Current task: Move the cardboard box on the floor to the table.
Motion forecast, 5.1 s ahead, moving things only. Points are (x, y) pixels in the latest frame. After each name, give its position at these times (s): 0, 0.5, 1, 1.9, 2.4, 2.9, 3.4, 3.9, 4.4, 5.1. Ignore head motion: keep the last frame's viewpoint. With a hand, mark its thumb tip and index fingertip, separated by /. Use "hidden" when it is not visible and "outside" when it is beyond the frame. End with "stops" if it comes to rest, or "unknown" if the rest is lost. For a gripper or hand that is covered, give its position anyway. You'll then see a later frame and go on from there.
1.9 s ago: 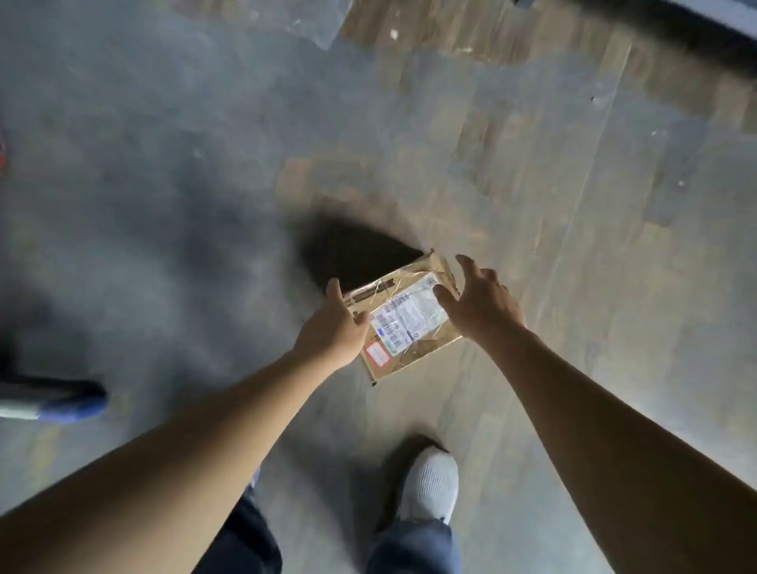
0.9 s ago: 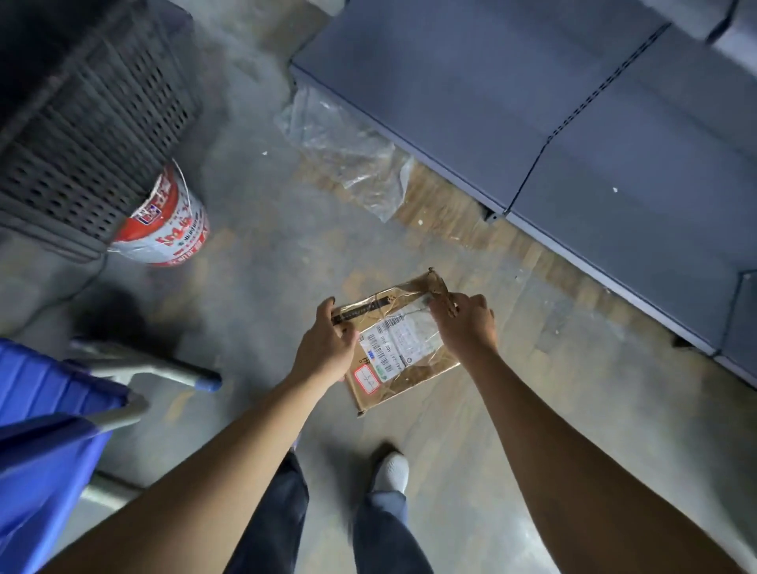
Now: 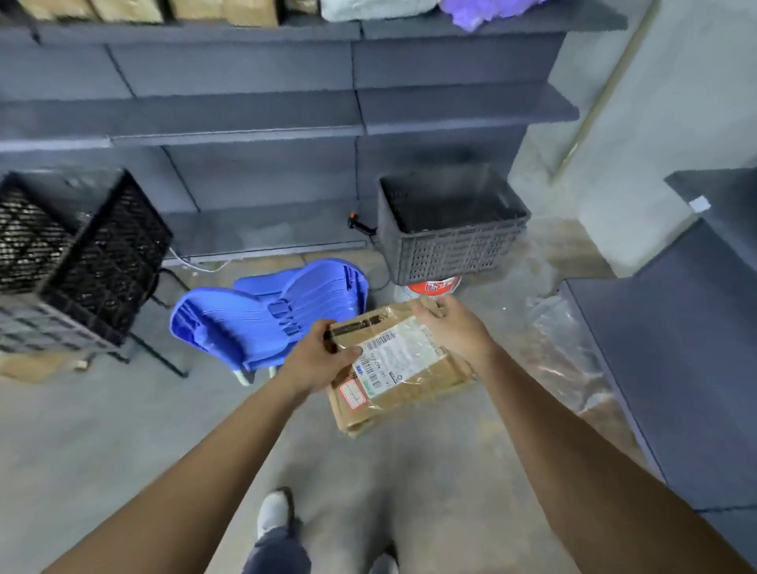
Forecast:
small taped cardboard parcel with white label and red sticker: (396, 365) (196, 356) outside outside outside outside outside outside outside outside
left hand: (357, 348)/(342, 329) (92, 362)/(59, 351) outside outside outside outside outside outside outside outside
right hand: (412, 302)/(427, 307) (141, 282)/(176, 280) outside outside outside outside outside outside outside outside

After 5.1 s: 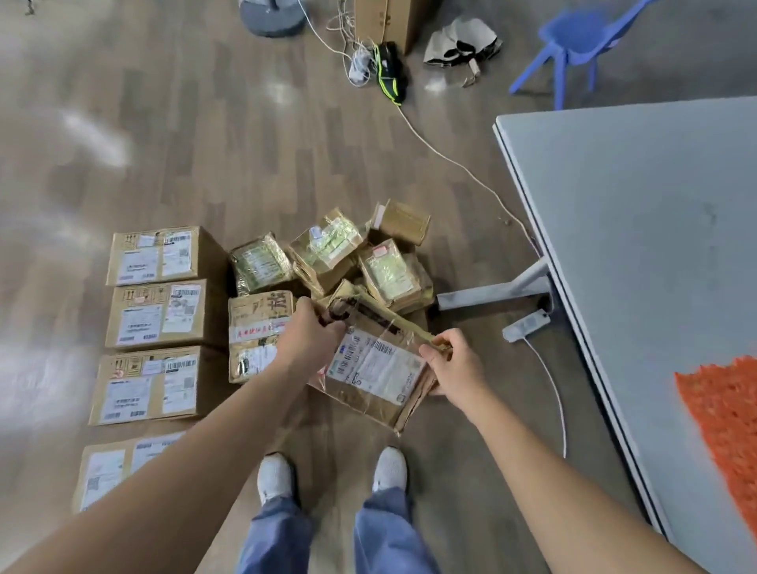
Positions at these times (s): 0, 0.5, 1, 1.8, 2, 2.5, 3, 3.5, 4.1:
small taped cardboard parcel with white label and red sticker: (374, 361) (354, 330) (354, 323) (355, 317) stops
brown PICO cardboard box with shipping labels: (123, 469) (123, 469) (123, 469) (123, 469) (123, 469) (123, 469) (161, 469) (155, 494) outside
left hand: (340, 317)/(325, 317) (324, 316)/(325, 282) (324, 352)/(324, 320) (187, 425)/(182, 395) (132, 459)/(132, 427) (123, 482)/(96, 473) (109, 490)/(95, 494) (83, 538)/(64, 514) outside
right hand: (420, 343)/(430, 345) (389, 337)/(391, 343) (380, 348)/(382, 334) (236, 387)/(237, 380) (193, 418)/(199, 409) (187, 469)/(207, 458) (191, 473)/(196, 483) (198, 474)/(203, 470) outside

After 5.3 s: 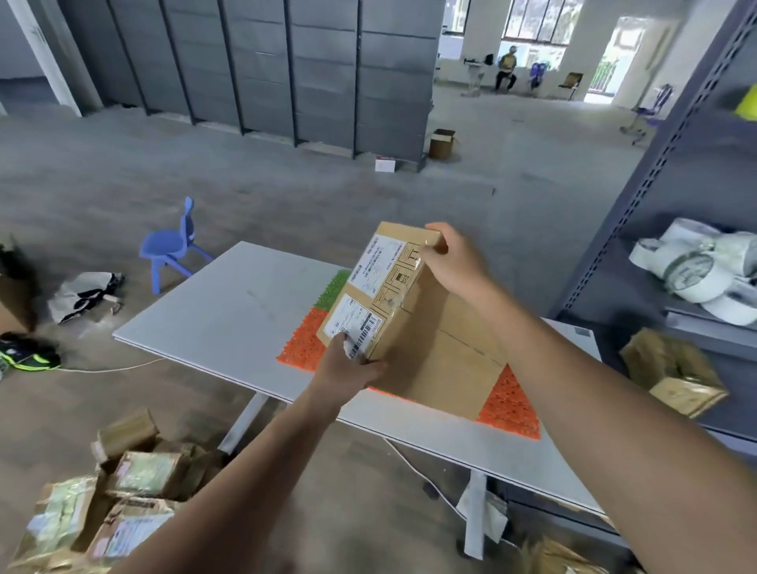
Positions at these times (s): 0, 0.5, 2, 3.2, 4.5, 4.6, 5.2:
brown PICO cardboard box with shipping labels: (416, 322) (408, 286) (420, 279) (370, 260) (366, 259) (365, 259) (362, 278)
left hand: (385, 363)/(349, 332) (392, 287)/(379, 250) (384, 240)/(392, 237) (320, 249)/(327, 246) (313, 248)/(306, 250) (306, 253)/(300, 252) (192, 387)/(182, 377)
right hand: (422, 245)/(422, 227) (424, 216)/(448, 199) (453, 291)/(480, 289) (409, 268)/(416, 259) (410, 272)/(420, 269) (410, 271)/(417, 270) (293, 353)/(293, 343)

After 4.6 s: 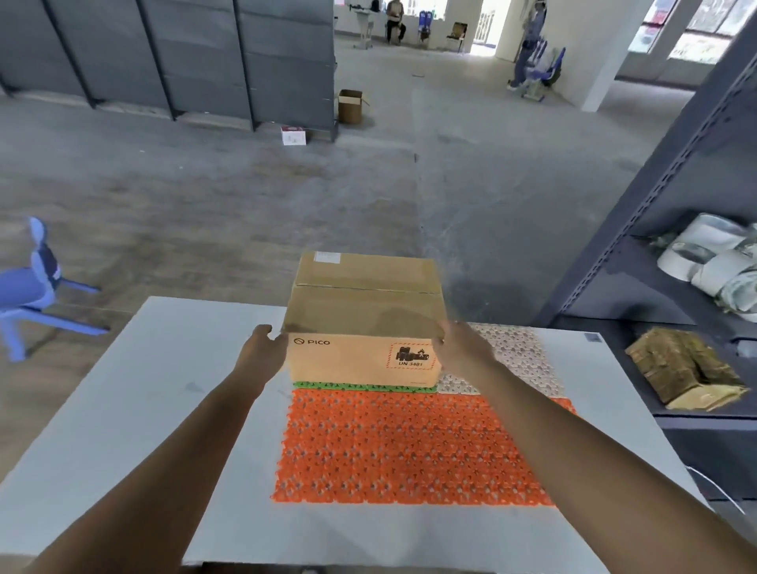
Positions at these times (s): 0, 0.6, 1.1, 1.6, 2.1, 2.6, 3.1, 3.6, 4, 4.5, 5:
brown PICO cardboard box with shipping labels: (364, 320) (347, 317) stops
brown PICO cardboard box with shipping labels: hidden hidden outside outside outside outside outside outside outside outside (665, 515)
left hand: (282, 333)/(267, 327) outside unknown
right hand: (437, 333)/(439, 325) (325, 539)/(312, 506) outside unknown

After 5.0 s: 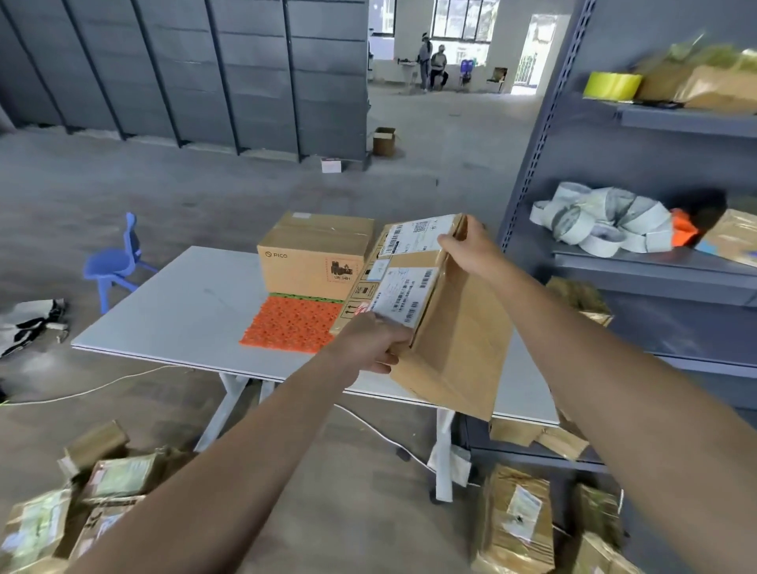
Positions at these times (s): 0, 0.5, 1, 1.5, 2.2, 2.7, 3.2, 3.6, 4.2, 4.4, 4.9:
brown PICO cardboard box with shipping labels: (428, 310) (439, 289) (441, 285) (445, 284) (464, 277) (444, 281) (461, 296) (460, 284) (434, 273) (431, 276) (426, 273)
left hand: (411, 336)/(407, 335) (421, 301)/(420, 296) (429, 252)/(419, 253) (446, 230)/(433, 248) (453, 230)/(452, 223) (452, 241)/(469, 235) (432, 281)/(409, 289) (427, 270)/(419, 269) (392, 247)/(390, 251) (392, 247)/(388, 242) (373, 267)/(376, 240)
right hand: (440, 235)/(451, 227) (449, 221)/(457, 216) (447, 211)/(454, 212) (462, 226)/(468, 234) (500, 220)/(499, 240) (477, 225)/(476, 245) (500, 250)/(509, 246) (512, 250)/(513, 256) (479, 257)/(481, 258) (477, 261)/(484, 264) (472, 251)/(477, 258)

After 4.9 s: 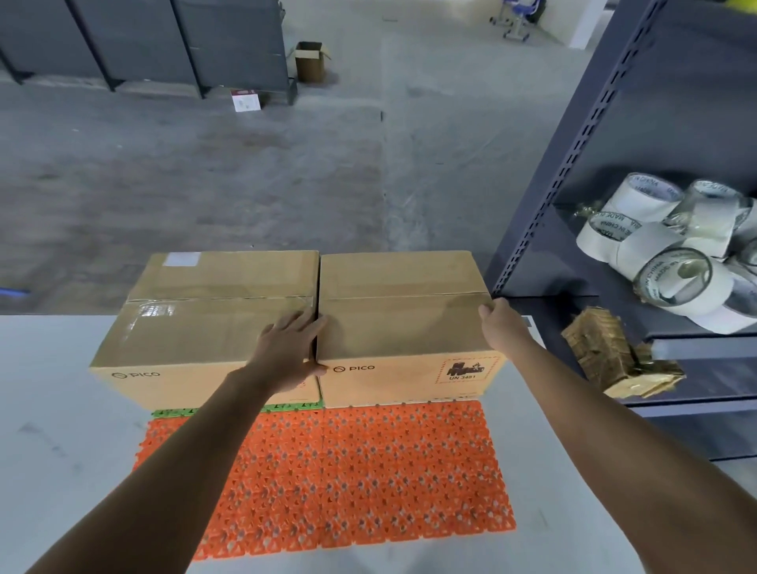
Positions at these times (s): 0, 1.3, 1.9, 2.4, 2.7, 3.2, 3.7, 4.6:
brown PICO cardboard box with shipping labels: (408, 328) (393, 326) (393, 326) (393, 326) hidden hidden hidden hidden
left hand: (326, 366)/(324, 309) (319, 407)/(314, 362) outside unknown
right hand: (487, 306)/(492, 311) (409, 395)/(406, 345) outside unknown

